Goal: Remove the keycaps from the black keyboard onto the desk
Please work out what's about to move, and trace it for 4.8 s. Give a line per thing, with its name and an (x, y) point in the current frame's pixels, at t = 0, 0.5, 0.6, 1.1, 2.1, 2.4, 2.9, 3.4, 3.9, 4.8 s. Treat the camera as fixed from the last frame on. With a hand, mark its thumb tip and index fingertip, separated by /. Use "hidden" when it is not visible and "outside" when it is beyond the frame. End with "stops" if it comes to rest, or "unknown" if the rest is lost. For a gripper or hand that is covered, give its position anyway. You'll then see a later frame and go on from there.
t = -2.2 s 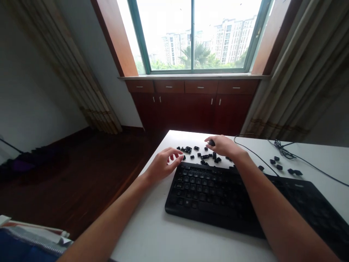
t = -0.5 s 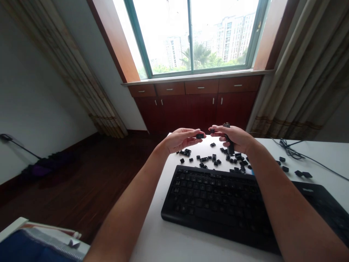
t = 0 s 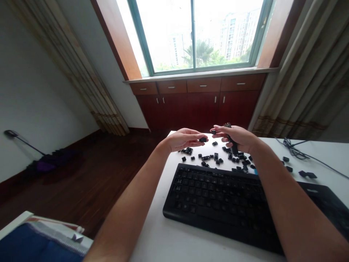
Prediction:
black keycap puller tool: (232, 140) (233, 142) (233, 142) (225, 133) (187, 159) (186, 161) (185, 161) (183, 161) (182, 164) (195, 146)
black keycap: (203, 140) (203, 141) (203, 141) hidden hidden hidden hidden hidden hidden (179, 173)
left hand: (203, 136)/(209, 137) (203, 136)/(209, 139) (204, 136)/(209, 140) (205, 140)/(207, 136) (181, 156)/(179, 152) (181, 157)/(180, 153) (181, 156)/(180, 153) (181, 157)/(180, 153) (180, 158)/(180, 154) (179, 178)/(181, 172)
right hand: (214, 127)/(211, 131) (213, 128)/(211, 133) (213, 128)/(211, 133) (211, 143)/(208, 137) (182, 173)/(183, 171) (182, 172)/(181, 171) (182, 176)/(185, 170) (177, 173)/(184, 169) (176, 177)/(181, 169) (185, 158)/(195, 158)

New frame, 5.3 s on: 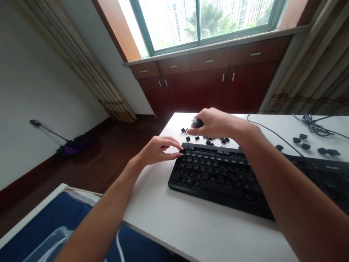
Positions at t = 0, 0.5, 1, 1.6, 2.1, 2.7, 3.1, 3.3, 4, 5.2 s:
black keycap puller tool: (197, 123) (197, 123) (196, 123) (188, 119) (172, 130) (192, 118) (189, 128) (190, 128) (180, 135) (180, 148)
black keycap: (182, 151) (184, 152) (183, 152) (163, 137) (168, 137) (174, 137) (170, 138) (173, 136) hidden hidden
left hand: (181, 156)/(183, 151) (180, 155)/(186, 152) (180, 156)/(185, 154) (171, 136)/(174, 130) (169, 135)/(173, 134) (180, 140)/(179, 131) (178, 140)/(178, 134) stops
right hand: (185, 136)/(199, 135) (186, 137)/(199, 134) (186, 137)/(199, 135) (166, 114)/(185, 130) (154, 129)/(170, 142) (178, 117)/(186, 125) (177, 136)/(180, 138) (176, 139)/(179, 137) (178, 144)/(181, 145) (183, 161)/(185, 151)

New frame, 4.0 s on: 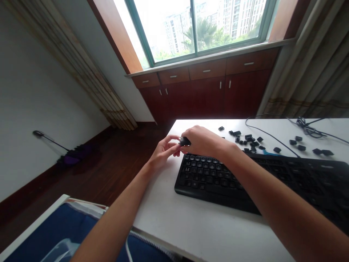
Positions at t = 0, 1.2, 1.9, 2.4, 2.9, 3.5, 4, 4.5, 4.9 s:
black keycap puller tool: (185, 141) (184, 153) (185, 150) (186, 150) (194, 139) (194, 139) (189, 149) (188, 151) (189, 147)
right hand: (183, 149)/(186, 150) (188, 165)/(189, 156) (189, 165)/(190, 157) (188, 166)/(192, 158) (191, 149)/(197, 144) (190, 147)/(196, 143) (188, 163)/(192, 154) (188, 167)/(192, 155) (183, 163)/(193, 154)

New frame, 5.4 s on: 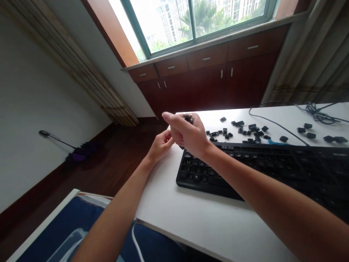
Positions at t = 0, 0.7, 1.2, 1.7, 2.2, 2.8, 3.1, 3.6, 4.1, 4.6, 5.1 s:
black keycap puller tool: (188, 119) (194, 120) (198, 123) (192, 136) (196, 154) (197, 148) (197, 156) (198, 155) (203, 159) stops
right hand: (163, 118)/(183, 137) (174, 115)/(190, 132) (183, 121)/(195, 134) (178, 136)/(186, 142) (186, 153)/(181, 146) (187, 152)/(186, 148) (190, 158)/(188, 154) (195, 158)/(190, 156) (192, 159)/(192, 160) stops

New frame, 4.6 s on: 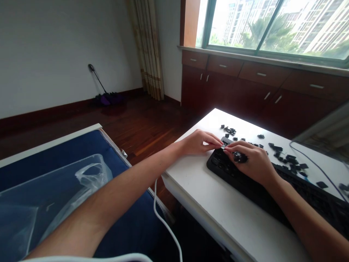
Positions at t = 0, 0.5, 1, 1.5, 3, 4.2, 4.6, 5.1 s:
black keycap puller tool: (239, 157) (239, 157) (238, 157) (238, 157) (239, 124) (307, 142) (279, 145) (276, 146)
left hand: (220, 149)/(225, 148) (221, 149)/(226, 149) (220, 150)/(225, 150) (220, 149)/(225, 148) (214, 131)/(214, 129) (268, 139)/(264, 134) (266, 147)/(271, 144) (264, 148)/(266, 149)
right hand: (228, 153)/(226, 152) (228, 153)/(226, 153) (228, 154)/(226, 155) (228, 153)/(225, 150) (221, 118)/(232, 135) (295, 143)/(293, 144) (271, 145)/(273, 145) (273, 147)/(272, 147)

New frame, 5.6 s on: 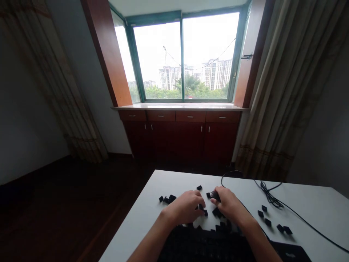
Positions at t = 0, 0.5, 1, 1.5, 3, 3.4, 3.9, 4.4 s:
black keycap puller tool: (215, 196) (226, 199) (228, 197) outside outside outside outside outside
wide black keycap: hidden (193, 181) (200, 184) outside hidden hidden hidden hidden
wide black keycap: hidden (214, 187) (215, 186) outside hidden hidden hidden hidden
left hand: (205, 214)/(207, 209) (191, 175)/(197, 179) (197, 181)/(203, 180) outside outside outside outside outside
right hand: (213, 200)/(213, 198) (214, 181)/(210, 181) (215, 182)/(211, 180) outside outside outside outside outside

